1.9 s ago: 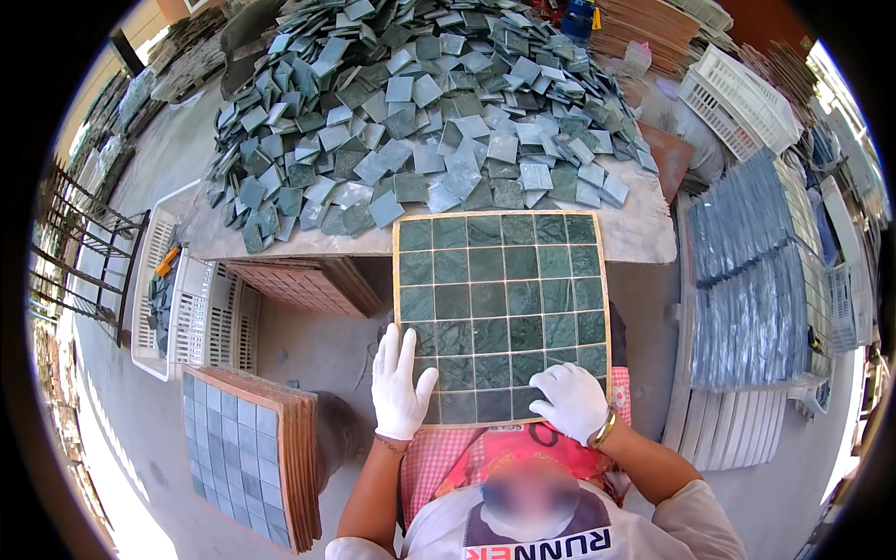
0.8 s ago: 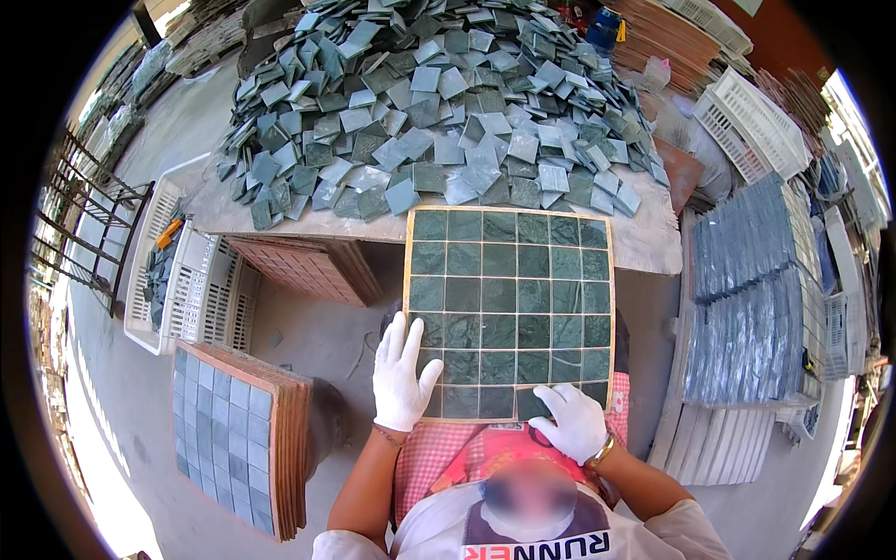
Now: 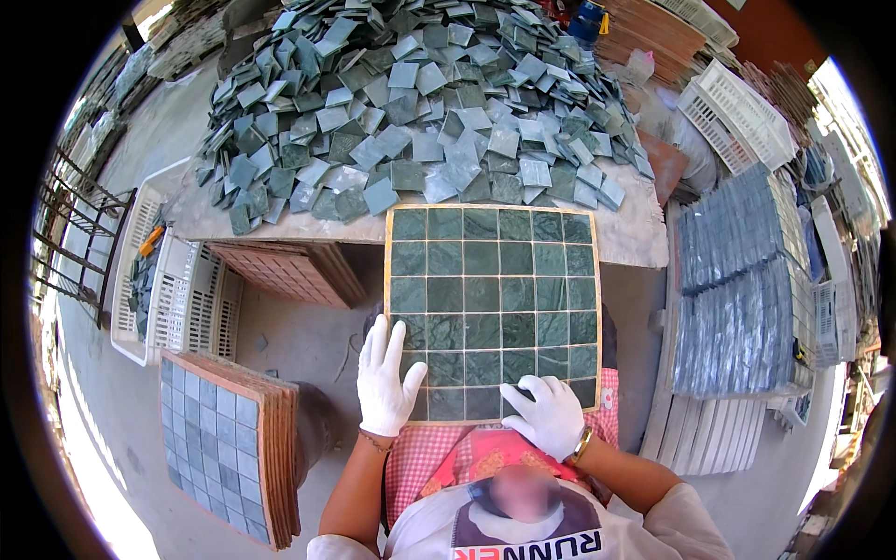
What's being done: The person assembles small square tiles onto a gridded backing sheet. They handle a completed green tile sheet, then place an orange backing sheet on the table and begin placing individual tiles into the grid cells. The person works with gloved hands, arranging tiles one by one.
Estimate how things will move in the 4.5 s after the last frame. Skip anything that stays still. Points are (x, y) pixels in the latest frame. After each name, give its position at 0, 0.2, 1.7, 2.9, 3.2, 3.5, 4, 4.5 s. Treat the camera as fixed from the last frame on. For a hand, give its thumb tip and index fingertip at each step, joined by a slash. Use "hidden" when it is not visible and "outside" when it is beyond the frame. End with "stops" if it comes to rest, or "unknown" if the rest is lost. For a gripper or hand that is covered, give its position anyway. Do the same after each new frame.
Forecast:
yellow gridded tile tray: (494, 312) (494, 312) (511, 306) (498, 309) stops
grid of green square tiles: (494, 312) (494, 312) (511, 306) (498, 309) stops
small green square tile: (517, 400) (515, 402) (504, 398) (531, 436) (531, 435) (539, 429) (526, 407) (513, 400)
left hand: (422, 364)/(397, 325) (423, 374)/(401, 336) (501, 417)/(508, 385) (499, 432)/(499, 393) (524, 453)/(530, 410) (523, 440)/(524, 419) (496, 408)/(497, 392) (478, 401)/(480, 387)
right hand: (509, 422)/(506, 389) (511, 422)/(506, 388) (583, 378)/(591, 359) (551, 445)/(549, 434) (549, 439)/(549, 430) (540, 437)/(539, 425) (530, 429)/(536, 390) (524, 418)/(525, 396)

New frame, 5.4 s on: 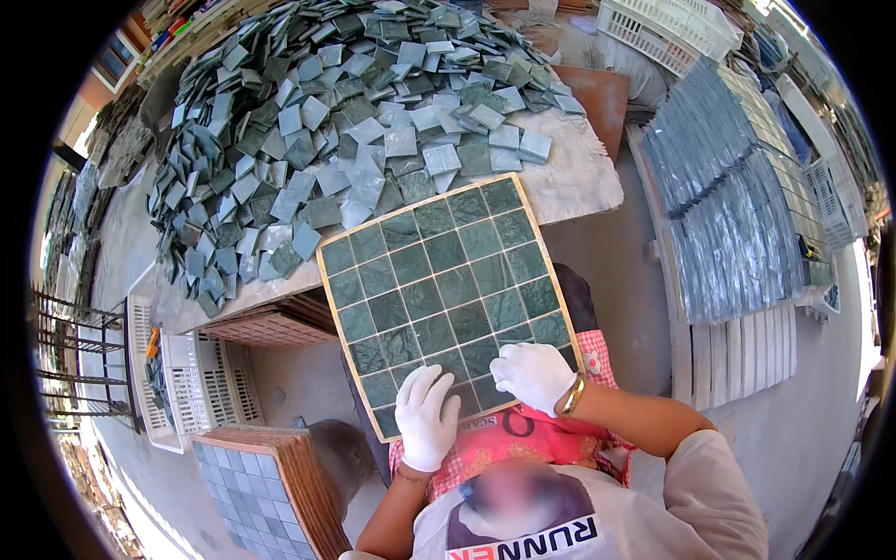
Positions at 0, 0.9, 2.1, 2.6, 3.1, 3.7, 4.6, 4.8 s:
yellow gridded tile tray: (445, 308) (453, 308) (461, 298) (440, 314) (502, 273) hidden hidden hidden
orange backing board: hidden hidden (256, 360) (198, 452) (379, 359) (444, 307) stops
grid of green square tiles: (445, 308) (454, 307) (464, 297) (441, 313) (508, 256) hidden hidden hidden
left hand: (452, 399)/(449, 379) (311, 360)/(305, 347) (296, 352)/(299, 355) (202, 528)/(199, 507) (322, 477)/(332, 462) (376, 390)/(371, 406) (353, 332)/(356, 328) (334, 274)/(328, 266)
right hand: (497, 385)/(505, 382) (553, 297)/(553, 297) (559, 281)/(559, 278) (517, 317)/(513, 309) (535, 376)/(523, 374) (564, 336)/(582, 341) (535, 290)/(527, 279) (540, 289)/(531, 280)

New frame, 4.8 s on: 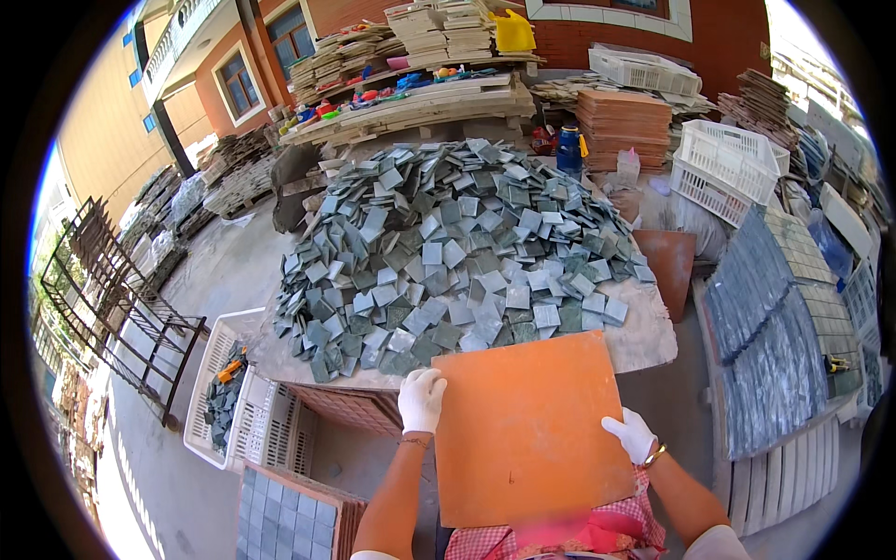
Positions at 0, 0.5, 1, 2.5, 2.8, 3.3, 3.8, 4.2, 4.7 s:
left hand: (444, 381)/(439, 373) (442, 347)/(439, 350) (430, 424)/(443, 426) (440, 401)/(431, 377) (481, 401)/(470, 373) (485, 365)/(474, 345) (482, 377)/(470, 352) (468, 468)/(464, 443) (459, 480)/(445, 450)
right hand: (604, 421)/(598, 414) (601, 420)/(599, 418) (598, 421)/(590, 413) (641, 372)/(659, 323) (572, 381)/(580, 344) (564, 357)/(573, 337) (566, 370)/(574, 342) (600, 447)/(608, 419) (616, 464)/(630, 441)

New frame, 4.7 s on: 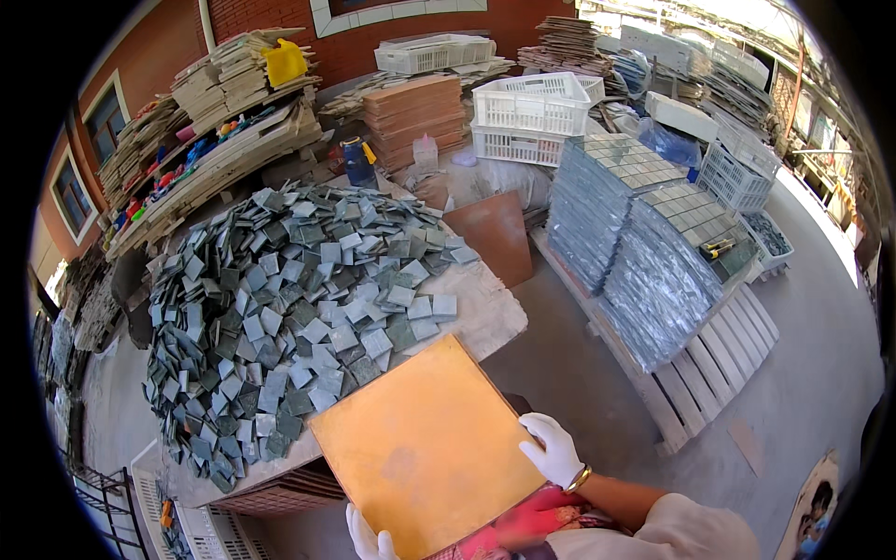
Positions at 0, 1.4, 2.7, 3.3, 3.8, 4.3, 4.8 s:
yellow gridded tile tray: (427, 448) (323, 295) (314, 289) stops
small green square tile: hidden (279, 362) (281, 371) (376, 500) (389, 522) stops
left hand: (384, 530)/(356, 509) (283, 383)/(292, 385) (281, 383)/(278, 371) (377, 495)/(369, 476) (388, 473)/(351, 451) (423, 473)/(387, 442) (435, 514)/(402, 486)
right hand: (520, 447)/(521, 422) (422, 315)/(427, 300) (401, 300)/(406, 272) (519, 384)/(514, 365) (471, 406)/(463, 364) (473, 481)/(444, 450) (391, 470)/(366, 432)

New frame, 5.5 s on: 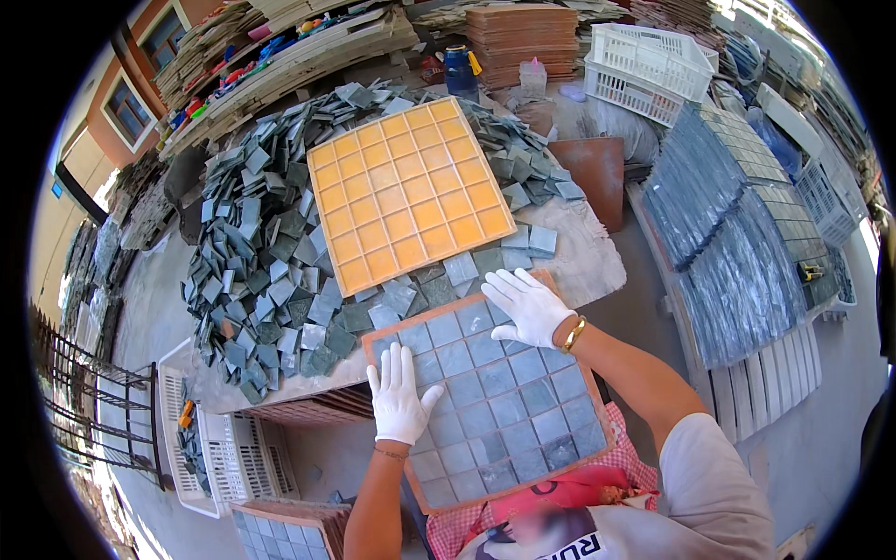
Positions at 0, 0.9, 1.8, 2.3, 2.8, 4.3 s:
orange backing board: (486, 395) (486, 395) (486, 395) (488, 394) (485, 398) outside
grid of green square tiles: (486, 395) (486, 395) (486, 395) (488, 394) (485, 398) outside
left hand: (438, 391)/(402, 352) (484, 496)/(445, 459) (471, 481)/(425, 451) (405, 463)/(393, 447) (412, 428)/(425, 425) outside
right hand: (492, 337)/(487, 289) (546, 430)/(537, 388) (477, 341)/(475, 295) (586, 424)/(582, 394) (608, 387)/(609, 390) (297, 529)/(295, 511)

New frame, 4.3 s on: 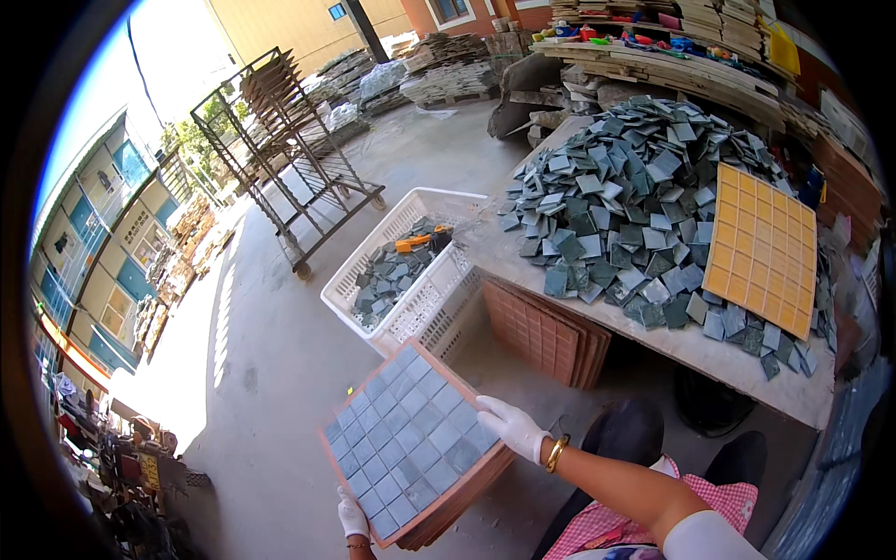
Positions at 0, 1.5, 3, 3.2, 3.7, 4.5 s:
yellow gridded tile tray: (764, 249) (764, 249) (715, 457) (711, 437) (718, 419) (734, 391)
orange backing board: (414, 442) (443, 424) stops
grid of green square tiles: (412, 441) (434, 425) stops
left hand: (335, 487)/(360, 490) (351, 497)/(327, 491) (632, 465)/(639, 453) (634, 443)/(635, 429) (646, 338)/(629, 298) (722, 259)/(716, 231)
right hand: (477, 418)/(479, 400) (513, 435)/(524, 393) (739, 547)/(728, 539) (737, 529)/(720, 536) (750, 490)/(732, 498) (747, 255)/(752, 233)

